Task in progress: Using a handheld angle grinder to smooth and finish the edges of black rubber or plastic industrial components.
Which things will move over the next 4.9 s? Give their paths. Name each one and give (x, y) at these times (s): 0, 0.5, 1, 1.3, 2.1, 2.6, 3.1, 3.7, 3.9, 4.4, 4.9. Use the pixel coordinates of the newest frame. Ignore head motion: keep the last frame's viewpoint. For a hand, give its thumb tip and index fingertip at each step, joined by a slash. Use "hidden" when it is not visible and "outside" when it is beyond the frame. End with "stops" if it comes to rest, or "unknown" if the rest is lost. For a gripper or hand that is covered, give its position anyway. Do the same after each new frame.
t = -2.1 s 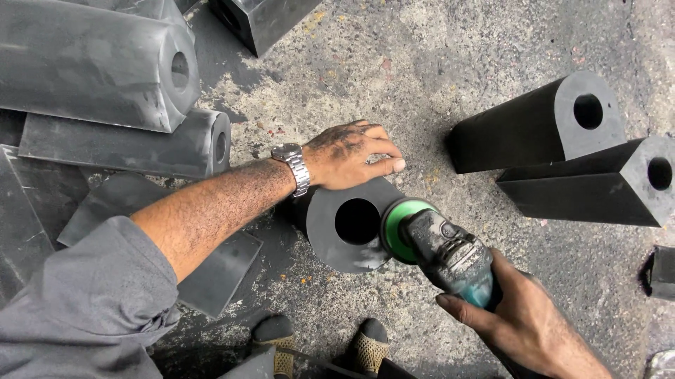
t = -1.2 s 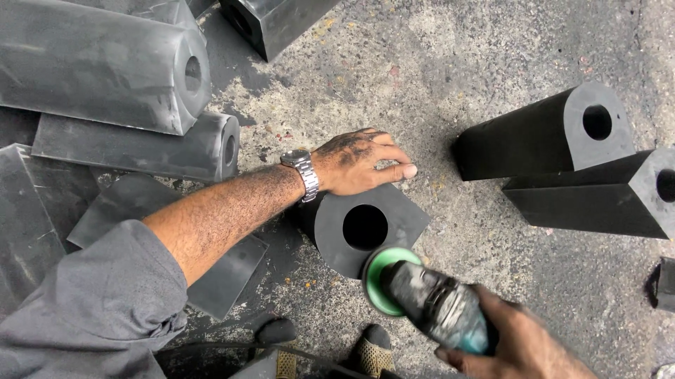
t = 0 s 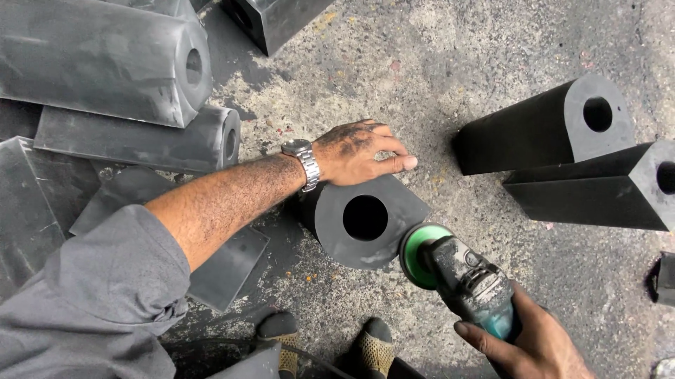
teal angle grinder with green disc: (467, 282) (455, 298) (464, 275) (441, 289) (393, 322) (415, 311) (474, 275) (472, 266) (442, 278) (453, 271) (464, 278)
black D-shaped rubber block with bore: (359, 217) (359, 217) (358, 218) (359, 219) (358, 213) (359, 217) (358, 214) (359, 225) (364, 223) (317, 196) (368, 215)
left hand: (409, 169)/(400, 161) (408, 169)/(399, 158) (409, 168)/(401, 157) (409, 169)/(403, 159) (408, 163)/(400, 154) (406, 159)/(400, 157) (403, 150)/(393, 146) (376, 169)/(370, 150) (363, 209)/(364, 183) (314, 218)/(317, 213) (375, 277)/(378, 232)
right hand: (463, 333)/(481, 299) (458, 342)/(481, 301) (464, 321)/(484, 287) (445, 341)/(467, 284) (415, 364)/(433, 303) (429, 354)/(446, 292) (475, 318)/(494, 283) (459, 286)/(471, 285) (438, 293)/(437, 286) (455, 292)/(436, 279) (461, 298)/(443, 284)

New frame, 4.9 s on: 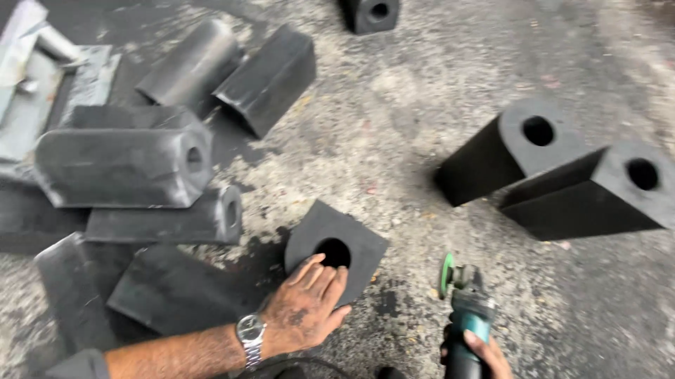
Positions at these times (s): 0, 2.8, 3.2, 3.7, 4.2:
teal angle grinder with green disc: (470, 312) (405, 366) (460, 335) (396, 366) (497, 337)
black D-shaped rubber block with bore: (332, 258) (352, 233) (351, 232) (351, 232) (354, 237)
left hand: (347, 314)/(343, 271) (348, 218)/(322, 199) (348, 220)/(321, 199) (346, 218)/(323, 196) (347, 222)/(321, 202)
right hand: (468, 333)/(454, 322) outside/(450, 360) outside/(494, 343) outside/(464, 348) outside/(504, 347)

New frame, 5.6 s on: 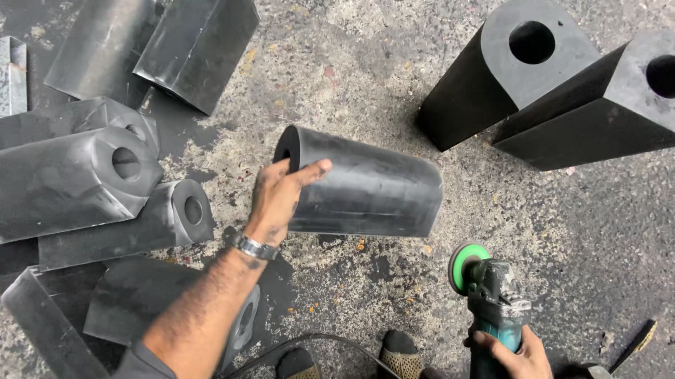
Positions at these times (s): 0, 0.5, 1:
teal angle grinder with green disc: (494, 303) (422, 314) (363, 302)
left hand: (331, 175)/(314, 189) (297, 211)/(308, 205) (316, 221)/(324, 220)
right hand: (481, 339)/(486, 321) (417, 349)/(438, 304) (367, 340)/(387, 295)

